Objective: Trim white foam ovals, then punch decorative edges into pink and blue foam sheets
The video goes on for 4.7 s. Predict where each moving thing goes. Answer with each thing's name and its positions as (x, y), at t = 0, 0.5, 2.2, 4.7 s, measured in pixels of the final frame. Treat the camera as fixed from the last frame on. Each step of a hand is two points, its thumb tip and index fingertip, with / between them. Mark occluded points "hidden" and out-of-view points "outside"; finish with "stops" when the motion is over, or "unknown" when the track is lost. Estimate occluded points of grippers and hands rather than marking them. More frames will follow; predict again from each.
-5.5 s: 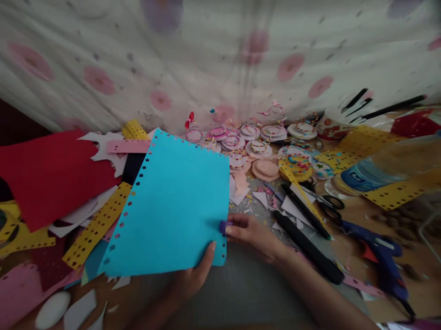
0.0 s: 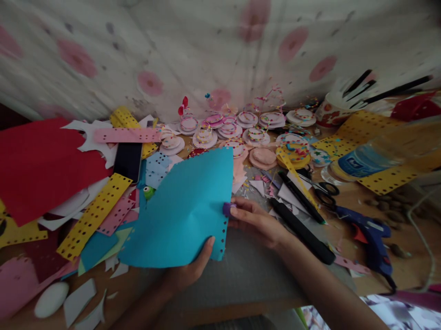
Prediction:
large blue foam sheet: (187, 213) (188, 215) (192, 210) (168, 247)
small purple craft punch: (228, 209) (231, 212) (237, 200) (256, 234)
left hand: (205, 247)/(205, 229) (206, 246)/(203, 226) (209, 247)/(205, 231) (194, 288)/(203, 288)
right hand: (231, 210)/(224, 205) (233, 213)/(226, 210) (240, 198)/(233, 197) (237, 227)/(236, 221)

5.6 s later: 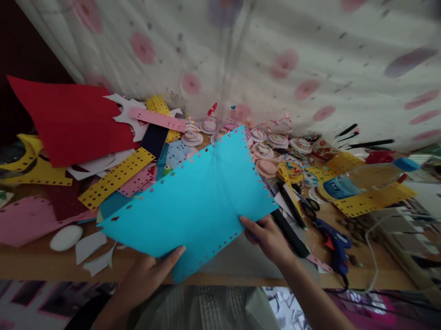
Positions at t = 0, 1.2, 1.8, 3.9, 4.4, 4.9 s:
large blue foam sheet: (196, 202) (275, 176) (209, 188) (198, 189) stops
small purple craft punch: hidden hidden hidden (228, 198) (228, 202) (221, 207)
right hand: (242, 217)/(252, 236) (270, 225)/(271, 250) (239, 204)/(244, 225) (233, 196)/(230, 202) (232, 199)/(232, 210) (225, 206)/(225, 212)

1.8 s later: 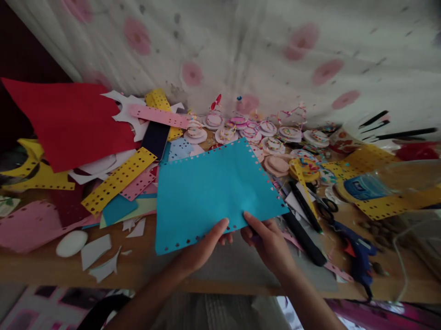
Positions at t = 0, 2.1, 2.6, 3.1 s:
large blue foam sheet: (214, 192) (202, 192) stops
small purple craft punch: hidden (235, 203) (235, 207) (227, 212)
left hand: (227, 220)/(229, 245) (227, 206)/(218, 226) unknown
right hand: (248, 211)/(254, 233) (240, 201)/(237, 206) (239, 205)/(240, 215) (232, 213)/(232, 218)

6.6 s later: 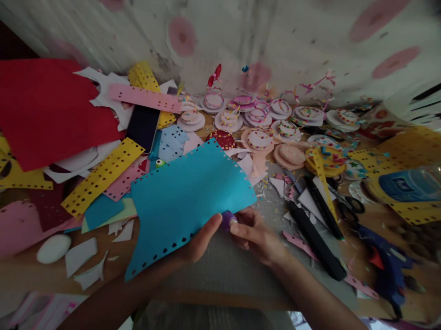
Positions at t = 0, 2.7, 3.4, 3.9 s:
small purple craft punch: (228, 220) (237, 217) (243, 210) (242, 209)
right hand: (229, 227)/(230, 223) (240, 218)/(240, 219) (248, 210)/(242, 213) (247, 209)/(237, 210)

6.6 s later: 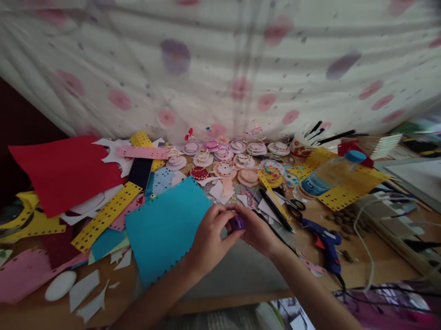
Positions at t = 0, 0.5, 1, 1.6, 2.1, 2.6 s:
small purple craft punch: (237, 223) (211, 217) (209, 228) (211, 240) (219, 232) (240, 233)
left hand: (242, 232)/(242, 218) (214, 221)/(210, 214) (208, 236)/(210, 223) (202, 241)/(209, 237) (165, 217)/(170, 224) (108, 246)/(101, 248)
right hand: (238, 204)/(225, 211) (236, 212)/(227, 207) (210, 241)/(208, 220) (214, 252)/(210, 228) (221, 243)/(220, 222) (238, 235)/(236, 230)

